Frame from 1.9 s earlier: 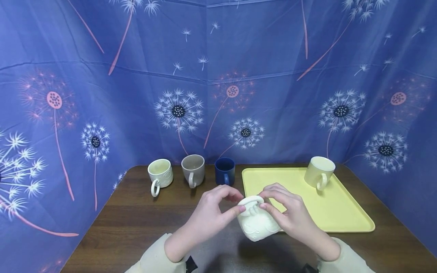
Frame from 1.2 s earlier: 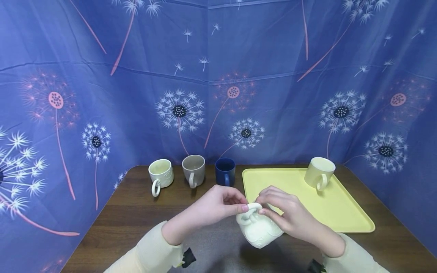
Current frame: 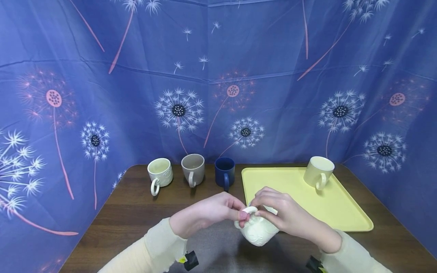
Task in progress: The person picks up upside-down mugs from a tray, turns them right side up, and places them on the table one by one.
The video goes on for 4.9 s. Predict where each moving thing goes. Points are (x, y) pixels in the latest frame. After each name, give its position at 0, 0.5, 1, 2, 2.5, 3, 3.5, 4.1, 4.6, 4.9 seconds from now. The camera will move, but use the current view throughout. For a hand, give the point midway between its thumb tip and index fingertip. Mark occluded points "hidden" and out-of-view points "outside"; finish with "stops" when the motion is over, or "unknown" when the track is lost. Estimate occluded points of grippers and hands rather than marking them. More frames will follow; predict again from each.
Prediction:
white embossed mug: (259, 227) (259, 224) (257, 215) (236, 195) (229, 197) (225, 197) (224, 197) (225, 200) stops
left hand: (252, 222) (251, 220) (244, 218) (229, 210) (227, 212) (226, 211) (228, 214) (232, 222) (235, 228) (238, 233)
right hand: (256, 213) (256, 211) (267, 196) (302, 168) (314, 168) (324, 172) (335, 175) (331, 183) (328, 186) (327, 186)

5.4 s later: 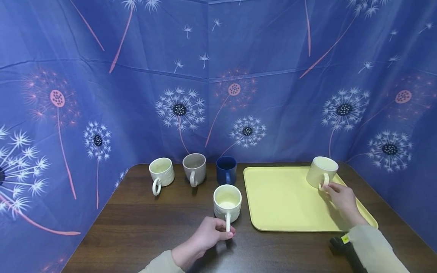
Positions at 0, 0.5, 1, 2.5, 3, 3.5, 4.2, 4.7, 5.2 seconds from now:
tall pale yellow mug: (322, 173) (323, 174) (324, 175) (317, 187) (313, 186) (303, 183) (290, 189) (278, 200) (268, 207)
left hand: (238, 238) (237, 237) (233, 235) (226, 218) (224, 206) (229, 196) (238, 189) (247, 189) (254, 191)
right hand: (331, 186) (334, 184) (335, 183) (329, 183) (325, 182) (318, 179) (308, 187) (297, 193) (282, 198)

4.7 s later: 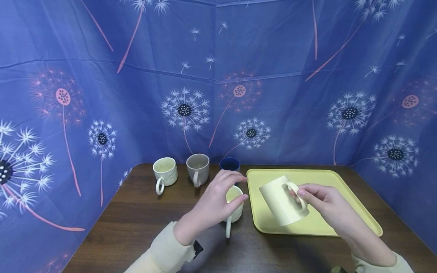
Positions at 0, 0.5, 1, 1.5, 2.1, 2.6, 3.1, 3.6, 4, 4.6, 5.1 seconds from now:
tall pale yellow mug: (283, 201) (273, 208) (266, 217) (262, 224) (257, 224) (254, 218) (253, 216) (256, 212) (260, 215) (267, 221) (270, 226)
left hand: (251, 190) (258, 192) (264, 200) (264, 208) (260, 209) (253, 204) (250, 203) (252, 203) (253, 208) (258, 216) (263, 218)
right hand: (302, 196) (287, 200) (277, 206) (271, 212) (269, 208) (276, 198) (270, 205) (271, 204) (272, 205) (274, 208) (274, 214)

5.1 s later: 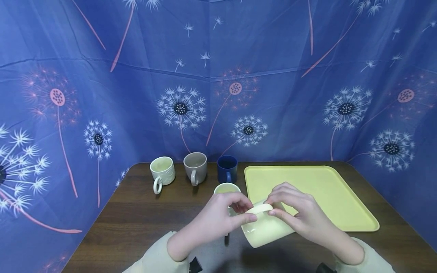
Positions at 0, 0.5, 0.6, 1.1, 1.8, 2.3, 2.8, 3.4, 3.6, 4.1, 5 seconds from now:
tall pale yellow mug: (268, 224) (264, 231) (263, 232) (262, 233) (260, 231) (250, 211) (237, 202) (219, 194) (213, 193) (198, 190) (191, 198)
left hand: (260, 216) (260, 221) (259, 223) (258, 227) (253, 228) (239, 213) (226, 207) (208, 203) (202, 203) (188, 202) (187, 208)
right hand: (272, 212) (266, 219) (266, 219) (263, 221) (260, 218) (272, 202) (281, 200) (289, 206) (290, 208) (293, 213) (294, 220)

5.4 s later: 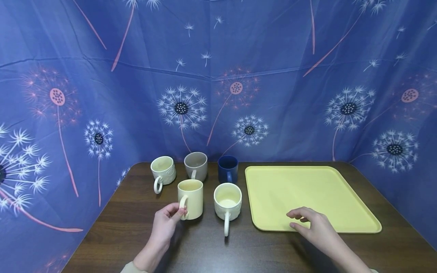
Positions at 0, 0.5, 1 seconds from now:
left hand: (188, 210) (188, 214) (188, 224)

